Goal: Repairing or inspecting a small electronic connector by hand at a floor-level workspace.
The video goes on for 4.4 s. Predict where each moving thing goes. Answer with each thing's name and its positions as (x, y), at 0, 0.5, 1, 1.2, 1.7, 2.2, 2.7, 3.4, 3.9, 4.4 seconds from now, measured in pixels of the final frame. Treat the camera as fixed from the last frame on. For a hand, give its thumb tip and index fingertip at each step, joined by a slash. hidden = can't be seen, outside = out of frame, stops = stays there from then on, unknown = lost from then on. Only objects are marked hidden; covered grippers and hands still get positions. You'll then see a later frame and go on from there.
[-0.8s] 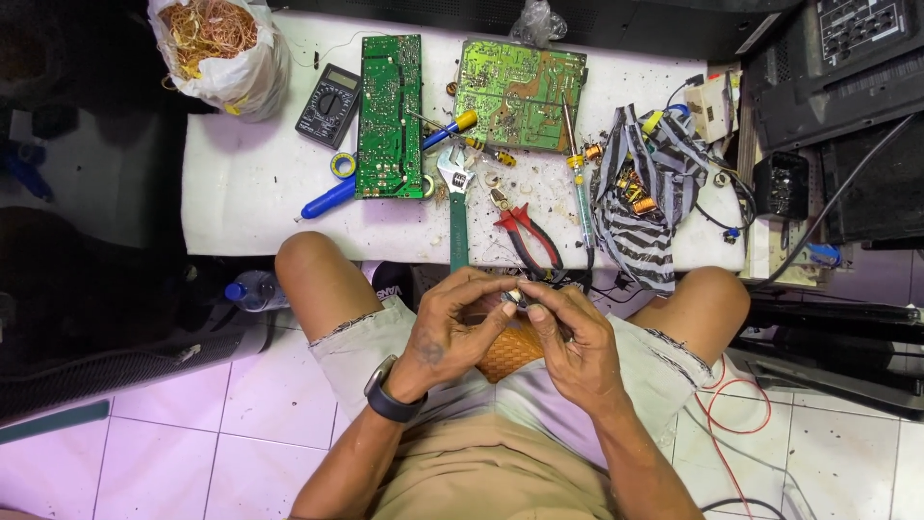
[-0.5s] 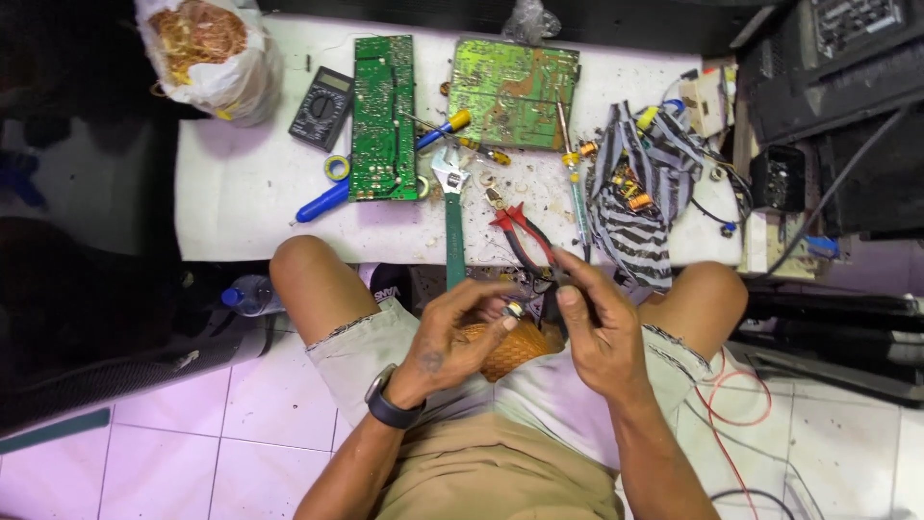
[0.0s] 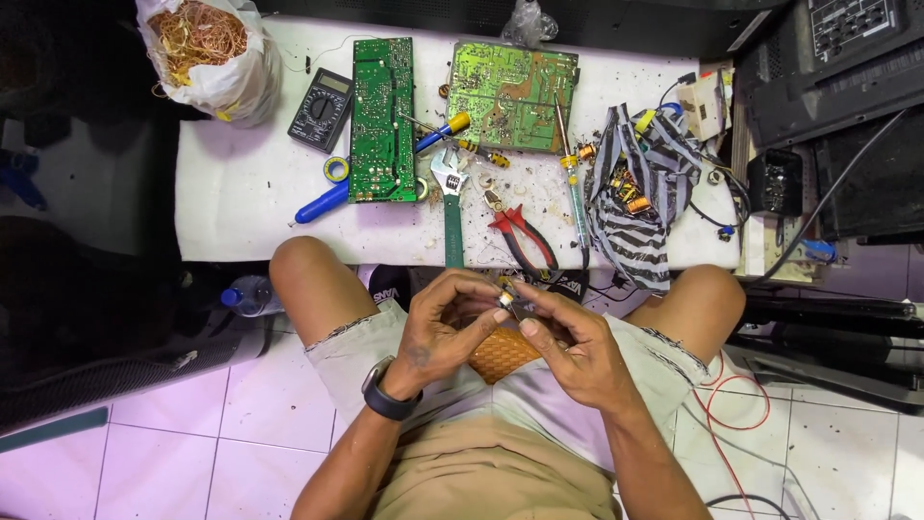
right hand: (515, 326)/(509, 284) (516, 326)/(508, 289) (517, 323)/(514, 294) (518, 322)/(513, 294) (514, 319)/(510, 288) (515, 330)/(508, 292) (517, 335)/(509, 299) (510, 321)/(507, 289) (521, 320)/(511, 294) (541, 320)/(533, 295)

